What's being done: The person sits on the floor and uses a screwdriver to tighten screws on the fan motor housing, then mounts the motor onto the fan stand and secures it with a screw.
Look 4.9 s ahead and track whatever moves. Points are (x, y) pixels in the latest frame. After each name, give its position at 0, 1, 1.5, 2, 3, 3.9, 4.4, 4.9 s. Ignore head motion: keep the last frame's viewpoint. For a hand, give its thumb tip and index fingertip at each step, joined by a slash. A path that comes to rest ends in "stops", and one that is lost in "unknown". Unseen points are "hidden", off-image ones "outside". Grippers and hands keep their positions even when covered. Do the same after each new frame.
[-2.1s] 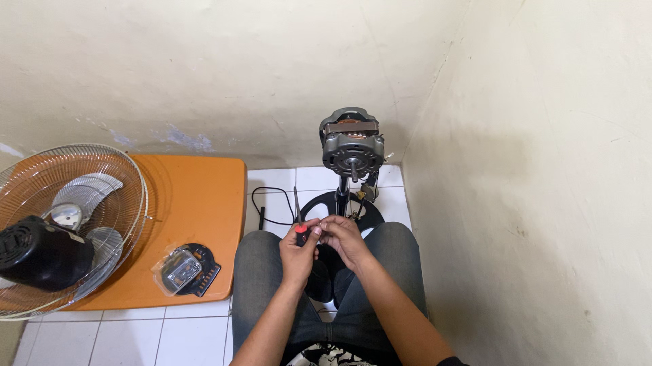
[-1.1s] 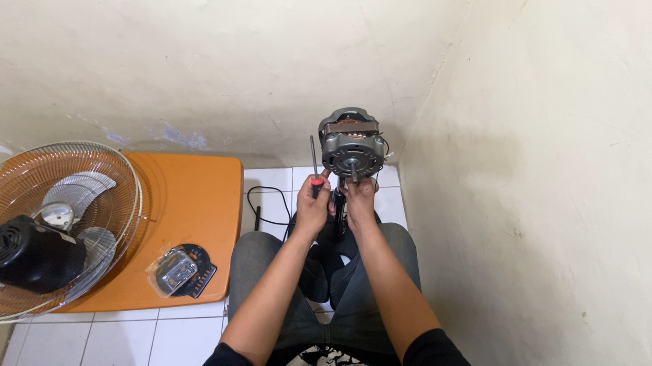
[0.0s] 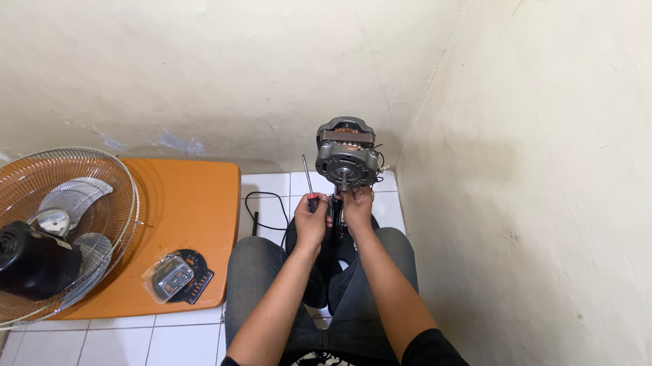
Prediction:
screwdriver with red and black handle: (311, 192) (315, 182) stops
left hand: (326, 196)/(326, 200) (335, 188)/(332, 188) (334, 187)/(333, 186) stops
right hand: (343, 185)/(343, 182) (343, 188)/(342, 180) (343, 201)/(348, 194) (341, 190)/(351, 176) (341, 186)/(354, 173) stops

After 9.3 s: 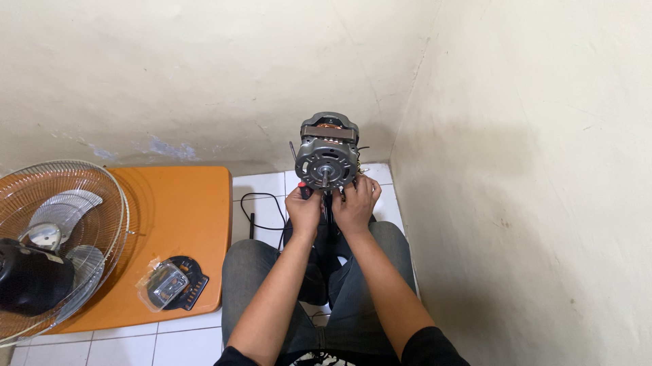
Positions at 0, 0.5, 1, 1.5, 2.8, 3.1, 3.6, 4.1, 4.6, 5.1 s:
screwdriver with red and black handle: (302, 182) (308, 186) (306, 186) (306, 186) (279, 198) (224, 237) (164, 283) (163, 288) (168, 286) (162, 288)
long metal screw: hidden hidden hidden hidden (323, 207) (271, 240) hidden hidden hidden hidden
left hand: (321, 185)/(320, 192) (327, 182)/(327, 190) (324, 182)/(323, 188) (323, 183)/(322, 182) (298, 200)/(295, 205) (243, 238)/(239, 240) (175, 285)/(169, 289) (169, 293)/(161, 292) stops
right hand: (334, 188)/(342, 175) (336, 188)/(343, 173) (335, 190)/(343, 173) (337, 188)/(343, 173) (319, 219)/(330, 194) (270, 247)/(270, 231) (192, 288)/(185, 276) (187, 289)/(180, 277) stops

